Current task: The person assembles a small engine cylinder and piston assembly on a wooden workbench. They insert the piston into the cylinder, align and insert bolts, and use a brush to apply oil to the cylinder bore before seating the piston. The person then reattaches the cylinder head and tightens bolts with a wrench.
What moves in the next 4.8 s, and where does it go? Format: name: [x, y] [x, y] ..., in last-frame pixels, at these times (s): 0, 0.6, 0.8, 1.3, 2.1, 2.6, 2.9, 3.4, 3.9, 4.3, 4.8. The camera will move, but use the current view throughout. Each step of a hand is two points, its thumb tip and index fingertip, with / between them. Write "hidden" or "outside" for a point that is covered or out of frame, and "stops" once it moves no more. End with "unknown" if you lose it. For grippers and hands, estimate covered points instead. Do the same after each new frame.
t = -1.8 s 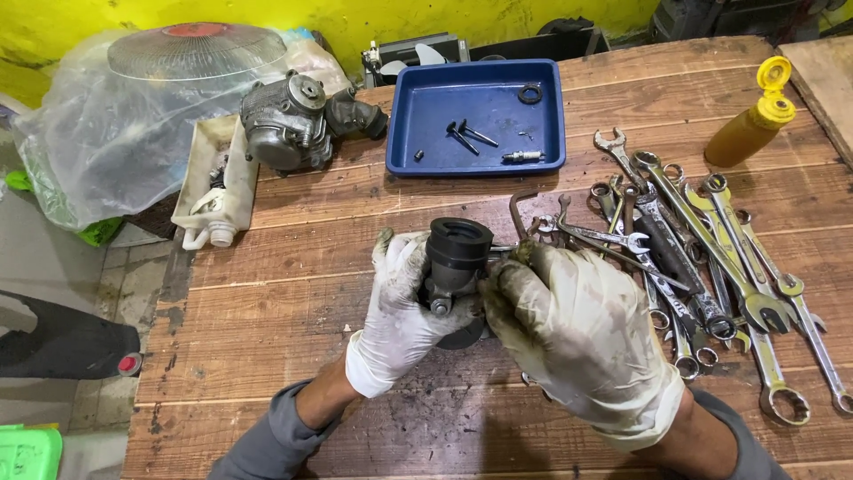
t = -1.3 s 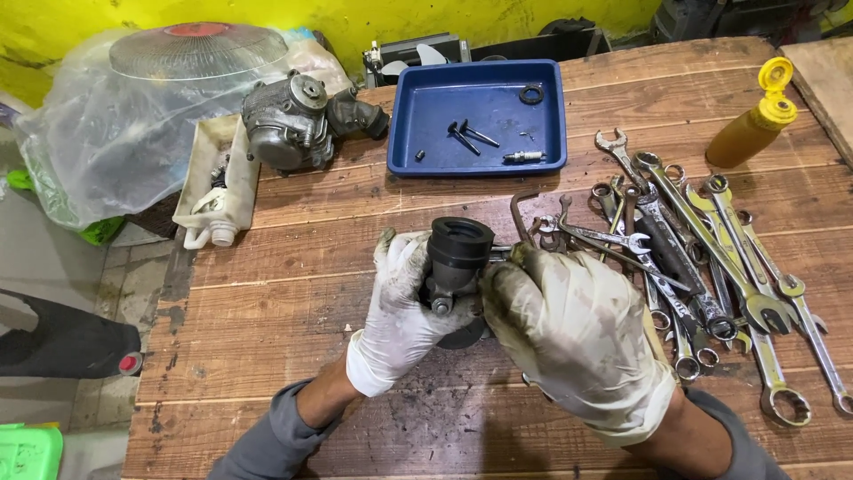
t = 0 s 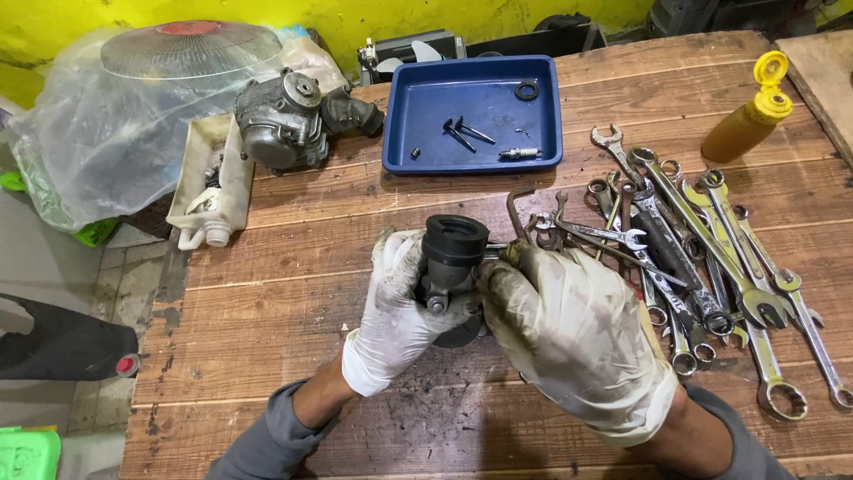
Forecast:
cylinder head with black rubber intake: [452, 281] [451, 283] [451, 282] [463, 284] [481, 289] [458, 283] stops
small silver combination wrench: hidden hidden hidden [525, 345] [525, 345] [525, 345] [521, 334] [533, 343] [564, 360] [549, 285] [522, 298]
left hand: [477, 296]/[447, 246] [478, 298]/[450, 247] [476, 295]/[447, 243] [480, 299]/[448, 245] [485, 316]/[453, 257] [471, 301]/[440, 244] [472, 299]/[446, 242] [475, 296]/[447, 249] [480, 293]/[457, 257] [481, 302]/[458, 265] [484, 297]/[456, 266]
right hand: [493, 292]/[491, 266] [490, 293]/[495, 272] [485, 292]/[494, 265] [612, 242]/[630, 212] [550, 377]/[561, 321] [556, 322]/[550, 290] [529, 359]/[519, 282] [532, 359]/[526, 300] [575, 352]/[562, 330] [604, 241]/[623, 211] [546, 304]/[521, 266]

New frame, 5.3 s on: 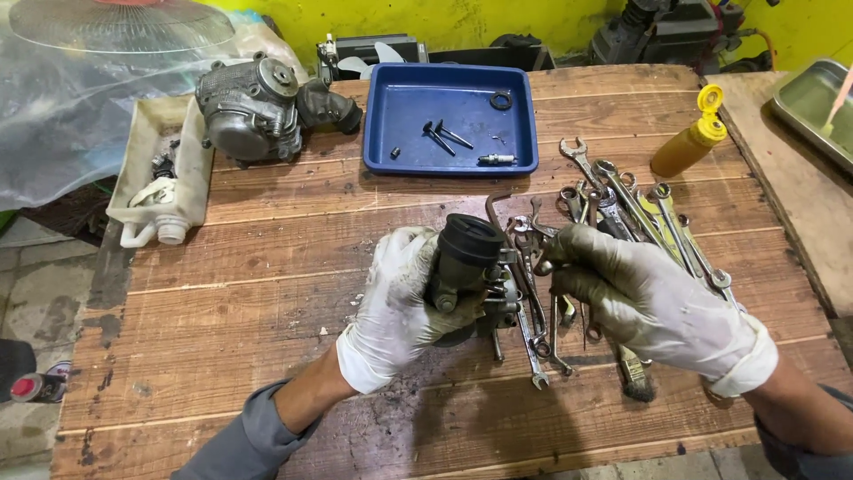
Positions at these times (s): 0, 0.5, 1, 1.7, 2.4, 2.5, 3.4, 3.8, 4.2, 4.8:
small silver combination wrench: [544, 259] [522, 269] [514, 265] [536, 293] [509, 265] [509, 263] [525, 280] [510, 269] stops
left hand: [465, 295]/[445, 246] [443, 269]/[449, 252] [432, 290]/[424, 239] [433, 287]/[434, 243] [444, 257]/[453, 250] [452, 270]/[451, 246] [432, 244]/[425, 256] [423, 250]/[442, 254] [477, 291]/[454, 248] [449, 268]/[436, 250]
right hand: [556, 284]/[539, 266] [534, 281]/[524, 261] [526, 265]/[516, 256] [537, 307]/[521, 289] [526, 265]/[533, 278] [526, 259]/[530, 270] [538, 289]/[523, 272] [525, 268]/[536, 281] [526, 260]/[548, 276] [526, 273]/[511, 267]

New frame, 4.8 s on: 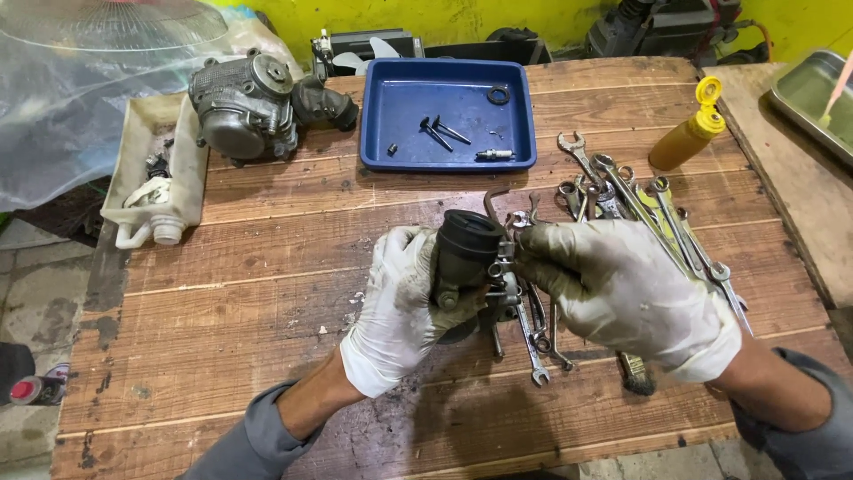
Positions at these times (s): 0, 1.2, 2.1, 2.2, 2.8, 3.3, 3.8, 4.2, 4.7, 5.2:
small silver combination wrench: [512, 263] [514, 266] [513, 283] [514, 279] [509, 269] [498, 259] [504, 289] [522, 288] [504, 266] [492, 254]
left hand: [451, 267]/[438, 248] [487, 268]/[521, 182] [502, 221]/[484, 183] [501, 222]/[483, 183] [497, 226]/[479, 183] [488, 220]/[473, 185] [487, 225]/[478, 193] [488, 228]/[479, 194] [489, 228]/[480, 195] [492, 220]/[475, 184]
right hand: [529, 271]/[513, 265] [498, 302]/[495, 251] [518, 287]/[513, 272] [517, 282]/[512, 269] [508, 269]/[500, 265] [513, 264]/[498, 277] [526, 310]/[505, 286] [530, 294]/[513, 277] [513, 264]/[495, 255] [527, 272]/[505, 272]

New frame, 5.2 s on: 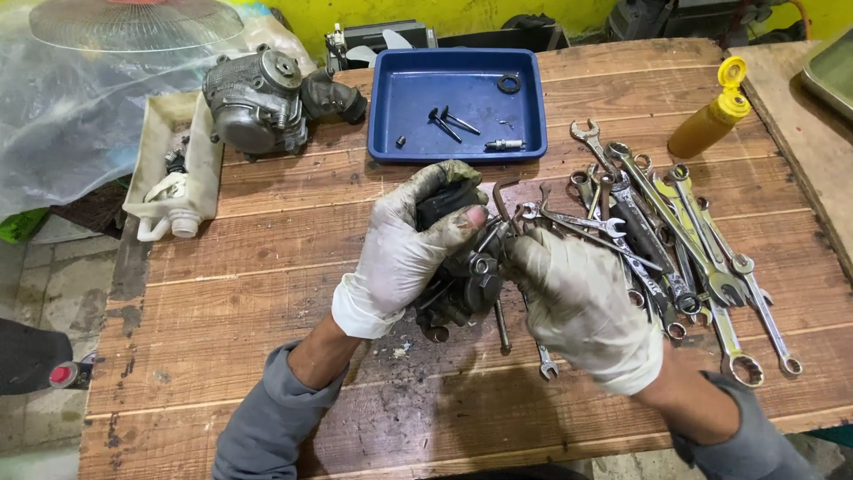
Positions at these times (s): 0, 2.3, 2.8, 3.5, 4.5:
cylinder head with black rubber intake: [457, 267] [467, 264] [505, 272] [474, 268] [454, 328]
small silver combination wrench: [492, 243] [498, 238] hidden hidden [542, 256]
left hand: [489, 208]/[474, 172] [491, 221]/[487, 181] [471, 208]/[491, 150] [434, 234]/[437, 210] [419, 290]/[418, 249]
right hand: [528, 261]/[506, 262] [517, 298]/[517, 236] [510, 297]/[555, 232] [504, 303]/[546, 248] [477, 415]/[513, 377]

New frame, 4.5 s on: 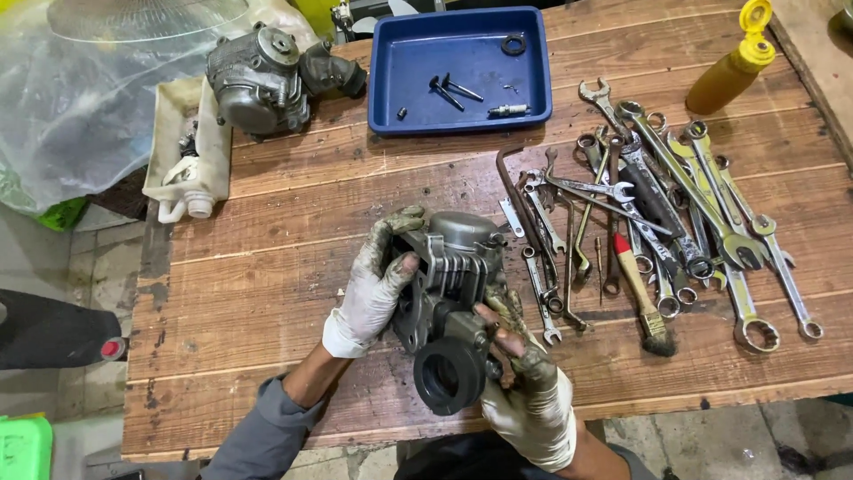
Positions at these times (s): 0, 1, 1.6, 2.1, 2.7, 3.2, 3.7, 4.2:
cylinder head with black rubber intake: [450, 293] [446, 302] [449, 301] [459, 295] [455, 289] [431, 270] [445, 249] [454, 219]
left hand: [415, 258]/[416, 218] [407, 278]/[412, 240] [419, 265]/[413, 232] [397, 237]/[401, 201] [409, 266]/[406, 222] [396, 262]/[387, 225] [375, 225]/[373, 203] [430, 200]/[429, 164]
right hand: [476, 376]/[506, 338] [517, 379]/[485, 340] [442, 406]/[487, 325] [524, 337]/[524, 316] [499, 349]/[524, 298] [493, 316]/[493, 249] [496, 250]/[508, 195] [501, 206]/[491, 147]

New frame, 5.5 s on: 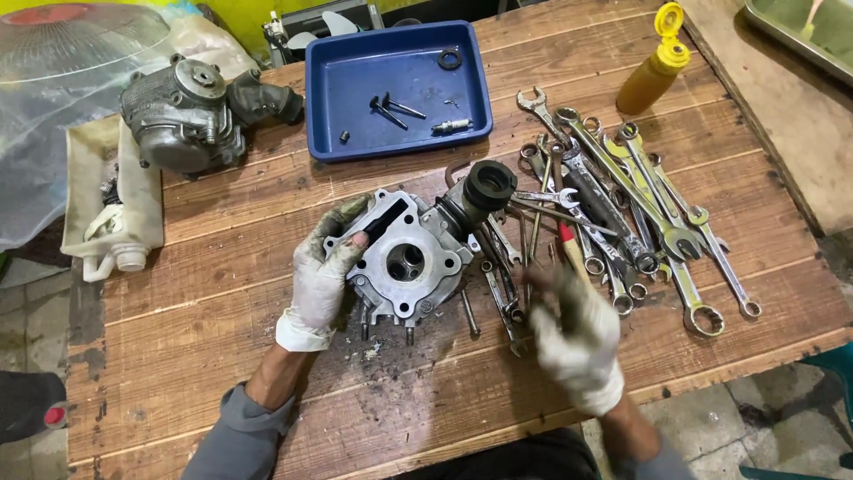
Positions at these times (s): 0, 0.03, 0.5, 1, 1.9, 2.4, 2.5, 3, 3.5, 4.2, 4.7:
cylinder head with black rubber intake: [413, 253] [414, 254] [413, 252] [413, 253] [401, 250] [398, 251] [397, 251] [399, 250] [392, 250] [411, 255] [402, 261]
dark engine valve: [403, 108] [403, 108] [403, 108] [403, 108] [387, 97] [382, 87] [380, 84] [454, 200] [424, 230] [736, 21] [707, 16]
left hand: [375, 229]/[364, 197] [371, 232]/[365, 199] [365, 234]/[360, 202] [366, 232]/[360, 198] [348, 231]/[349, 199] [347, 231]/[349, 199] [345, 230]/[349, 197] [350, 230]/[351, 197] [346, 229]/[352, 197] [361, 232]/[360, 200] [351, 244]/[336, 212]
right hand: [533, 301]/[529, 268] [534, 314]/[526, 288] [529, 380]/[524, 358] [533, 209]/[537, 181] [392, 99]/[381, 96] [373, 64]/[356, 61] [355, 62]/[346, 55] [455, 200]/[466, 145] [430, 232]/[439, 194] [773, 5]/outside [733, 7]/[748, 1]

